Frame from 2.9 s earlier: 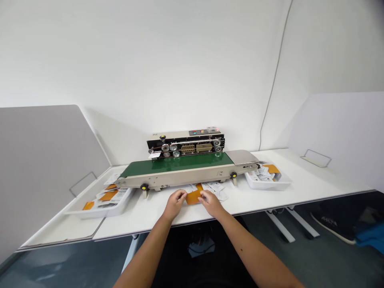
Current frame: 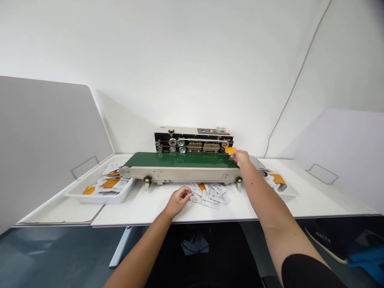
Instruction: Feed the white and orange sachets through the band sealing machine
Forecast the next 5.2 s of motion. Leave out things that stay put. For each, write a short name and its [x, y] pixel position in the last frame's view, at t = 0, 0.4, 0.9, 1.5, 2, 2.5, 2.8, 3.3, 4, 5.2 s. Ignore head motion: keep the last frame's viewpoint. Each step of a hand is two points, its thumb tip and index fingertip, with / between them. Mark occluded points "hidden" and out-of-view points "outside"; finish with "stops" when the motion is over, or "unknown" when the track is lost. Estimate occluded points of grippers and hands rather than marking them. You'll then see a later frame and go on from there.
orange sachet: [230, 150] [125, 162] stops
white sachet: hidden hidden hidden [199, 190] [195, 190] [197, 189] [198, 187] [209, 175] [223, 150] [192, 149]
left hand: [192, 194]/[191, 193] [192, 193]/[192, 192] [196, 192]/[196, 191] [197, 198]/[198, 187] [194, 192]/[197, 188] [192, 190]/[191, 189] [191, 190]/[192, 187] [190, 191]/[190, 188] [195, 196]/[196, 190] [191, 192]/[189, 192]
right hand: [231, 152]/[234, 150] [228, 152]/[229, 150] [199, 194]/[200, 188] [200, 195]/[196, 193] [202, 191]/[198, 189] [203, 191]/[200, 191] [206, 188]/[203, 186] [217, 173]/[215, 172] [229, 151]/[231, 148] [199, 196]/[198, 196]

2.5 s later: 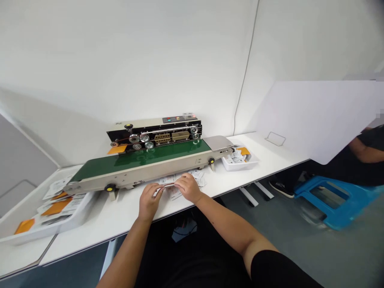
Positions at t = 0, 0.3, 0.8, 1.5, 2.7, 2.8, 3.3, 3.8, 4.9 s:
white sachet: [169, 186] [170, 183] [179, 168] [190, 139] [154, 146] [154, 146] [154, 146] [154, 146] hidden
orange sachet: hidden hidden [170, 190] [170, 190] [169, 196] [174, 199] [198, 137] [63, 183] [63, 183]
left hand: [163, 188]/[163, 187] [162, 188]/[164, 185] [162, 189]/[162, 186] [169, 192]/[169, 186] [164, 190]/[162, 190] [163, 190]/[161, 189] [162, 190]/[160, 185] [170, 192]/[169, 184] [168, 191]/[165, 180]
right hand: [176, 185]/[173, 186] [178, 181]/[176, 180] [187, 164]/[185, 163] [196, 139]/[198, 136] [173, 192]/[172, 191] [176, 188]/[176, 189] [200, 139]/[201, 137] [188, 155]/[187, 152] [173, 197]/[174, 189]

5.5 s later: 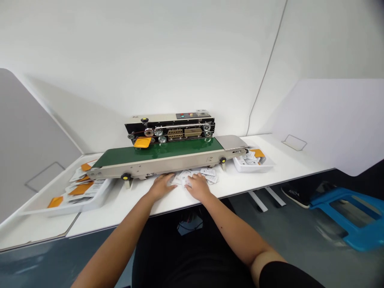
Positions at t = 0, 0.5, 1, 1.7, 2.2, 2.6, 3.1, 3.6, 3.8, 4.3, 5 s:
white sachet: hidden hidden [178, 178] [181, 184] [181, 186] [180, 186] [189, 162] [209, 133] [205, 135] [192, 137] [192, 137]
left hand: [176, 186]/[176, 175] [179, 188]/[181, 182] [175, 184]/[178, 181] [178, 187]/[179, 184] [176, 185]/[176, 181] [175, 183]/[173, 180] [178, 188]/[176, 184] [177, 188]/[178, 182] [177, 188]/[178, 183] [179, 188]/[180, 183] [179, 180]/[180, 177]
right hand: [186, 186]/[187, 179] [190, 182]/[191, 177] [190, 181]/[191, 176] [186, 184]/[185, 178] [188, 184]/[185, 182] [188, 185]/[186, 178] [191, 165]/[190, 164] [210, 136]/[212, 135] [207, 136]/[210, 135] [196, 154]/[195, 152] [189, 178]/[186, 177]

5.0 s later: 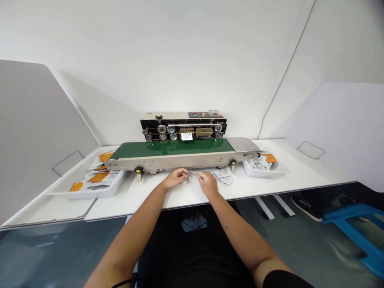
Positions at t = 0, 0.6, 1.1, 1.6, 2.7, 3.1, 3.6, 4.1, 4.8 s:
white sachet: [193, 173] [200, 174] [194, 182] [232, 134] [187, 138] stops
white sachet: hidden hidden hidden [191, 180] [192, 178] [190, 177] [191, 178] [228, 131] [209, 136]
left hand: [189, 177]/[189, 175] [190, 180]/[188, 176] [190, 178]/[189, 174] [188, 181]/[188, 175] [189, 182]/[192, 178] [186, 173]/[187, 167] [187, 175]/[185, 172] [187, 178]/[187, 172] [187, 179]/[187, 176]
right hand: [197, 177]/[194, 175] [200, 176]/[196, 171] [195, 180]/[194, 177] [233, 137]/[232, 135] [194, 175]/[192, 171] [195, 175]/[192, 174] [196, 174]/[195, 173] [229, 135]/[231, 134] [214, 138]/[215, 136]

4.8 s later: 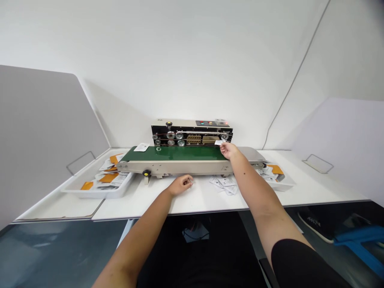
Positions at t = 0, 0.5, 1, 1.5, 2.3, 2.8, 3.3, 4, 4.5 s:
white sachet: [220, 143] [204, 144] [204, 144] [204, 144] [204, 144] [204, 144] hidden hidden hidden
white sachet: hidden hidden hidden hidden [208, 182] [204, 194] [204, 184] [222, 143] [182, 142]
right hand: [221, 145]/[222, 143] [229, 161]/[230, 157] [218, 189]/[222, 177] [221, 186]/[215, 180] [215, 186]/[207, 181] [199, 190]/[203, 171] unknown

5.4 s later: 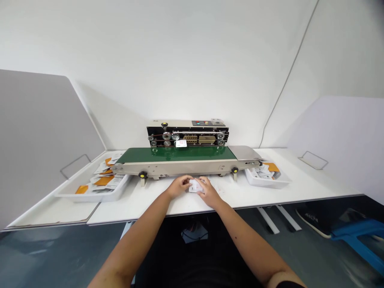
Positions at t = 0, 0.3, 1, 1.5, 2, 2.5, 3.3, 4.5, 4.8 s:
white sachet: [196, 186] [197, 192] [216, 143] [192, 145] [192, 145] [192, 145] [192, 145] hidden hidden
white sachet: hidden hidden [210, 190] [210, 190] [208, 184] [195, 187] [223, 142] [189, 143] [189, 143]
white sachet: hidden hidden hidden hidden hidden hidden [218, 192] [208, 184] [194, 187]
right hand: [199, 192]/[194, 179] [201, 191]/[196, 184] [221, 145]/[223, 144] [212, 175]/[212, 171] [207, 189]/[207, 178] [199, 191]/[196, 181] [227, 144]/[229, 142] [206, 188]/[205, 177] [194, 193]/[192, 180]

